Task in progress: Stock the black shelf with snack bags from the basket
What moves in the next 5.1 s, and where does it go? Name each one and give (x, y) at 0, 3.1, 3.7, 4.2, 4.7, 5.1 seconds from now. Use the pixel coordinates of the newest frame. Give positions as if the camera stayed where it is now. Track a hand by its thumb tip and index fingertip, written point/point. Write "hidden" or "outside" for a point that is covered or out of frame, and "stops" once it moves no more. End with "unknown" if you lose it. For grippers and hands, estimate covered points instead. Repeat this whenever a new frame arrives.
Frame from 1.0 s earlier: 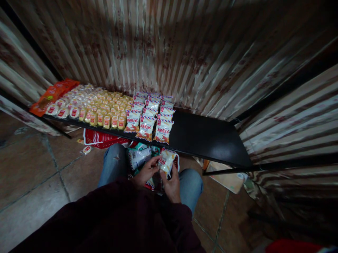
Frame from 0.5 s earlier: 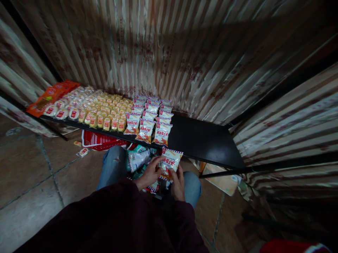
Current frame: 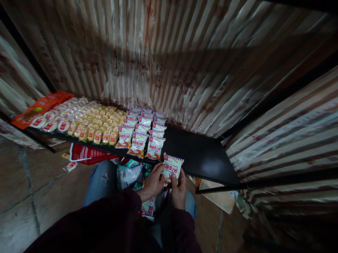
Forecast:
white snack bag with striped edges: (172, 169) hidden (170, 125) stops

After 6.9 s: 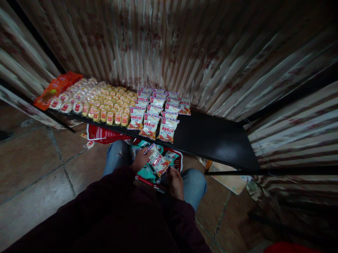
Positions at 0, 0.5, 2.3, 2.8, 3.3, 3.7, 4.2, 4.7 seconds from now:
white snack bag with striped edges: (157, 160) (158, 166) (153, 164) (154, 165) (160, 167) (166, 166) (170, 163) (178, 159)
left hand: (153, 151)/(153, 153) (160, 156)/(157, 159) (152, 160)/(157, 158) (153, 161)/(158, 159) (156, 164)/(158, 160) (162, 168)/(162, 157) (165, 170)/(163, 154) (176, 163)/(173, 149)
right hand: (171, 169)/(171, 169) (163, 169)/(165, 160) (161, 171)/(160, 164) (162, 171)/(161, 164) (157, 173)/(165, 161) (169, 170)/(170, 162) (170, 168)/(169, 162) (183, 162)/(180, 156)

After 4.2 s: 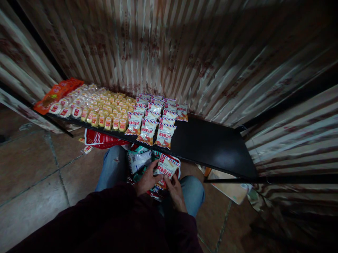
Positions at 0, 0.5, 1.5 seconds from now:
white snack bag with striped edges: (166, 169) (175, 166) (189, 142)
left hand: (162, 176)/(160, 160) (173, 169)/(169, 155) (185, 149)/(183, 140)
right hand: (166, 174)/(165, 169) (179, 168)/(177, 163) (194, 143)/(191, 144)

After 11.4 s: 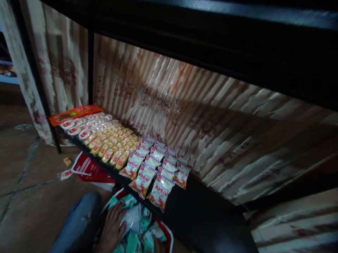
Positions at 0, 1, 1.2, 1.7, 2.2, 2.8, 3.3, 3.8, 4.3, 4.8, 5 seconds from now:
white snack bag with striped edges: hidden hidden hidden hidden hidden hidden outside outside (149, 245) (144, 248) (145, 240)
left hand: (126, 219)/(129, 209) (124, 221)/(126, 212) (124, 221)/(126, 211) (124, 220)/(125, 211) (126, 224)/(129, 213) (125, 227)/(129, 213) (125, 228)/(130, 214) (128, 236)/(133, 218) outside/(147, 233) (136, 250)/(139, 227) (141, 244)/(140, 233)
right hand: (157, 230)/(159, 222) (148, 251)/(151, 238) (147, 250)/(150, 238) (147, 248)/(154, 236) (153, 251)/(159, 243) outside/(157, 247) outside unknown

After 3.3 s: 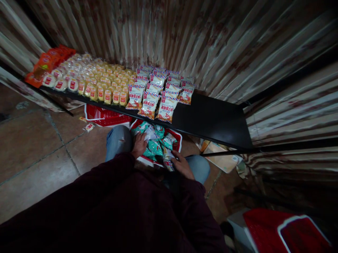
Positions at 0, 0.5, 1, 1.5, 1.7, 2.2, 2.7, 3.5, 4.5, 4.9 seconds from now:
white snack bag with striped edges: (168, 159) (167, 151) (164, 143) (162, 145) (162, 142) (160, 143) (162, 147) (161, 145) (162, 150) (165, 152)
left hand: (146, 142)/(147, 135) (149, 144)/(150, 135) (160, 148)/(162, 138) (156, 147)/(156, 137) (159, 144)/(157, 141) (161, 147)/(156, 141) (160, 147)/(160, 143) (156, 140)/(154, 140) (165, 148)/(162, 145) (165, 156)/(163, 148)

